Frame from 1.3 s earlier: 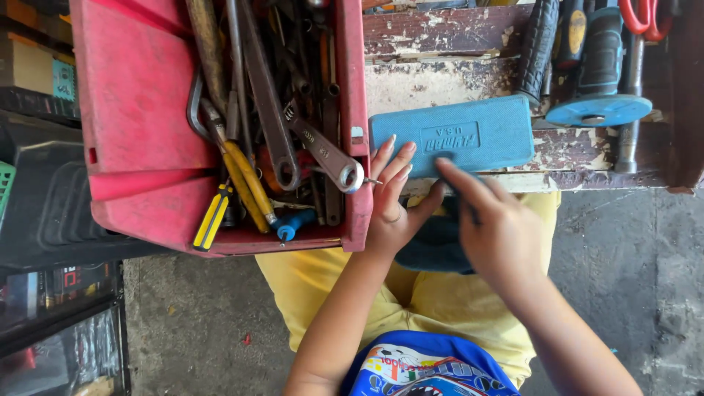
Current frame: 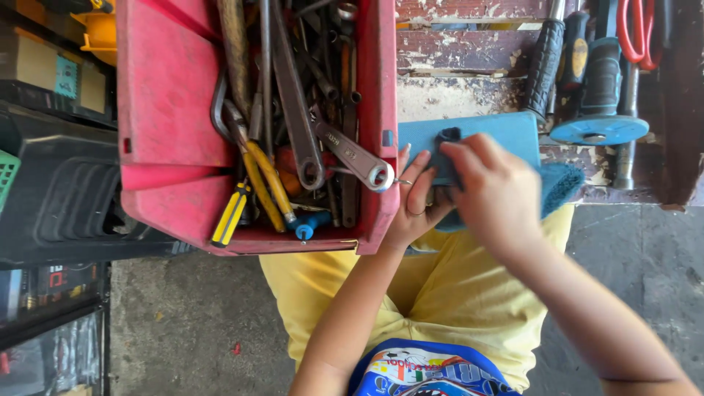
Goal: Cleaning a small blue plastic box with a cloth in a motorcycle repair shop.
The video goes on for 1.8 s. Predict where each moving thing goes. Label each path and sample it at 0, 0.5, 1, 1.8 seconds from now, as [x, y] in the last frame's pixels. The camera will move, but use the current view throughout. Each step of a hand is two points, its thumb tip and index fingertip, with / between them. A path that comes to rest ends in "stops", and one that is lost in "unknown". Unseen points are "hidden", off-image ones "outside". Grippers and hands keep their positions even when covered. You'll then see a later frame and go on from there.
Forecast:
dark teal cloth: [500, 187] [501, 197] [487, 195] [489, 193]
left hand: [452, 195]/[430, 174] [439, 191]/[438, 176] [445, 181]/[438, 159] [462, 188]/[437, 172]
right hand: [460, 174]/[449, 146] [497, 156]/[500, 151] [476, 153]/[481, 142] [478, 127]/[482, 116]

